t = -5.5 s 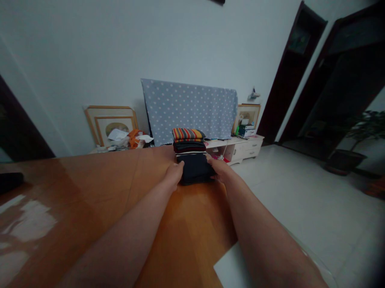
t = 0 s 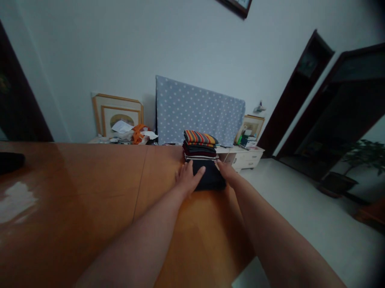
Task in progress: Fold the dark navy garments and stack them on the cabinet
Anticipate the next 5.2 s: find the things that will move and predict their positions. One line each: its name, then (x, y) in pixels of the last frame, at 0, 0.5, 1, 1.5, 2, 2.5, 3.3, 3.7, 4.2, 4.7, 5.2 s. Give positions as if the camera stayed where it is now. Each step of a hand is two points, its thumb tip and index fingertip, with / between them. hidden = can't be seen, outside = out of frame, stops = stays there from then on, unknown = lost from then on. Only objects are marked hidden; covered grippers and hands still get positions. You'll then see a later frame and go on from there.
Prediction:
folded dark navy garment: (208, 174) (205, 174) (205, 174) (207, 174) (205, 173) (208, 174) (223, 179) (216, 180) (214, 162) (210, 171) (210, 173)

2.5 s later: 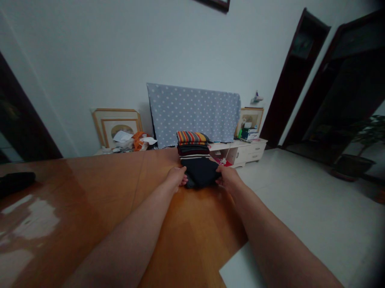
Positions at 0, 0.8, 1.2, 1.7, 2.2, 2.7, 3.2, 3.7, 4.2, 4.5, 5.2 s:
folded dark navy garment: (201, 171) (208, 174) (201, 176) (199, 159) (200, 169) (199, 171) (200, 171) (200, 170) (200, 170) (200, 171) (193, 171)
left hand: (186, 167)/(185, 172) (199, 173)/(201, 157) (189, 175)/(194, 170) (187, 156)/(189, 151) (184, 174)/(190, 173) (182, 168)/(185, 169) (185, 166)/(180, 173) (190, 169)/(185, 169) (191, 169)/(183, 176) (191, 174)/(183, 178) (180, 168)/(178, 170)
right hand: (216, 170)/(219, 169) (222, 161)/(218, 155) (222, 163)/(216, 157) (217, 158)/(218, 152) (216, 176)/(215, 172) (222, 172)/(220, 169) (219, 166)/(221, 177) (214, 171)/(216, 169) (217, 169)/(221, 173) (217, 172)/(221, 175) (205, 172)/(204, 166)

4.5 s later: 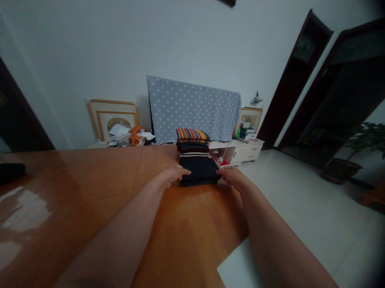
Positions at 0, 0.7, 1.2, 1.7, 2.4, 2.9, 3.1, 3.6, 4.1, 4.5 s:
left hand: (191, 172)/(182, 175) (179, 166)/(178, 167) (182, 168)/(181, 164) (185, 160)/(183, 167) (180, 161)/(179, 159) (194, 167)/(191, 162) (195, 168)/(191, 162) (178, 154)/(181, 160) (187, 167)/(183, 169) (207, 179)/(208, 170)
right hand: (216, 171)/(221, 174) (204, 170)/(204, 164) (204, 171)/(204, 164) (204, 171)/(204, 165) (205, 169)/(205, 165) (229, 163)/(222, 168) (224, 162)/(219, 172) (214, 169)/(217, 174) (214, 167)/(218, 175) (216, 165)/(218, 171)

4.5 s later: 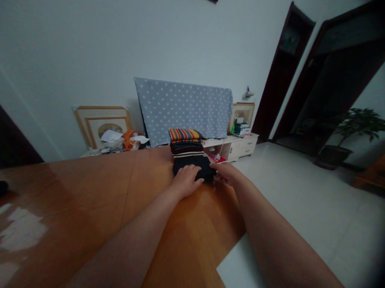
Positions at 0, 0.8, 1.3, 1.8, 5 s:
folded dark navy garment: (196, 166) (191, 168) (177, 151) (183, 153) (193, 168)
left hand: (202, 179)/(202, 169) (197, 172)/(195, 163) (170, 138)/(169, 134) (167, 141)/(175, 140) (180, 166)/(180, 166)
right hand: (210, 163)/(213, 169) (196, 159)/(202, 161) (199, 152)/(197, 157) (197, 159)/(196, 154) unknown

